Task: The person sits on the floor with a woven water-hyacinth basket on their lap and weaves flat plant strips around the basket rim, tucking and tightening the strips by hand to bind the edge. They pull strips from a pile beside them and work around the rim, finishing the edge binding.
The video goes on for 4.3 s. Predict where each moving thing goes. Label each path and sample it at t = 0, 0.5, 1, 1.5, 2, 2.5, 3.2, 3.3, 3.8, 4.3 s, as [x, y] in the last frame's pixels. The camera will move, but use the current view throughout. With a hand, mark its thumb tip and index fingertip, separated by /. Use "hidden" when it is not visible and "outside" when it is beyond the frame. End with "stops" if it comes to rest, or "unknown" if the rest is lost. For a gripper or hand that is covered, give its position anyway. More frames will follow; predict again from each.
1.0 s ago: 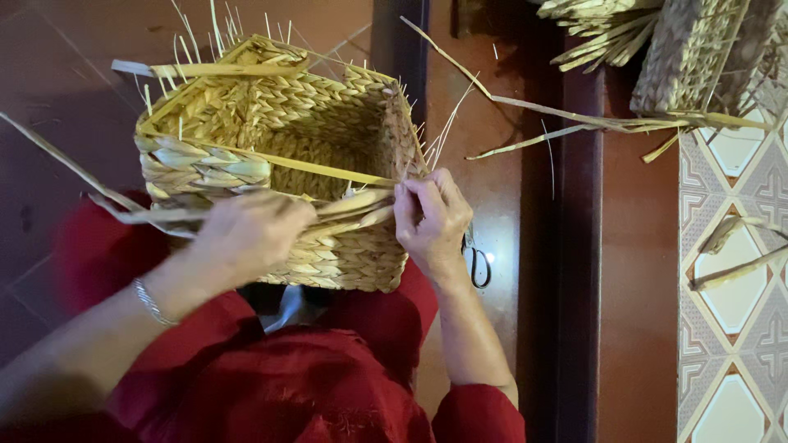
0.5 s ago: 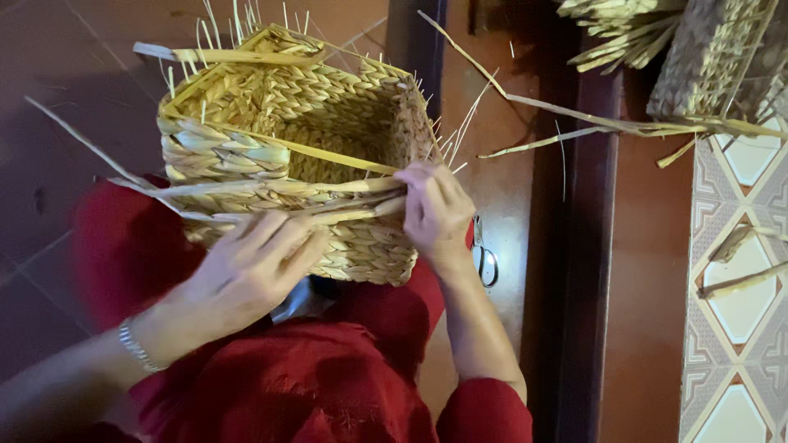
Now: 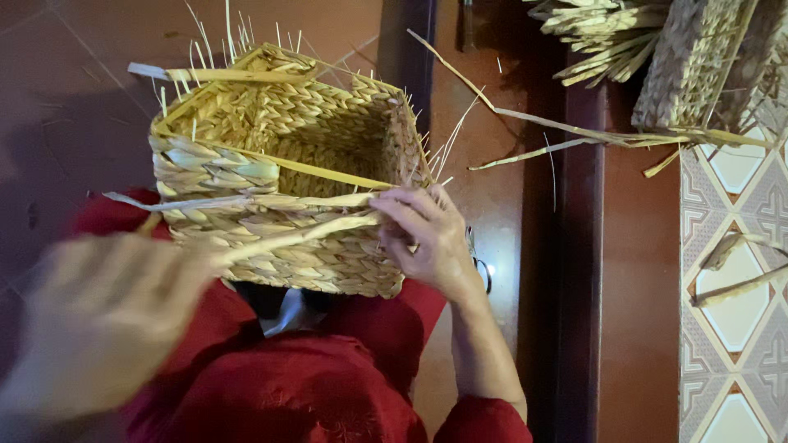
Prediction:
long flat water-hyacinth strip: [240, 253] [166, 206] [329, 295] [334, 290] [391, 272] [330, 153] [303, 138] [244, 92] [216, 107] [243, 130]
left hand: [192, 276]/[195, 243] [71, 146]/[47, 96] [355, 249]/[376, 211] [339, 165]/[352, 161] [379, 201]/[391, 200] [265, 104]/[258, 77] [311, 121]/[317, 115] [344, 169]/[351, 167] [323, 177]/[307, 180] [308, 187]/[302, 181]
right hand: [388, 229]/[380, 202] [389, 218]/[384, 200] [380, 233]/[392, 222] [375, 239]/[384, 228] [371, 244]/[384, 225] [395, 235]/[410, 225] [429, 217]/[452, 192] [415, 222]/[447, 176] [413, 201]/[435, 177] [475, 213]/[476, 207]

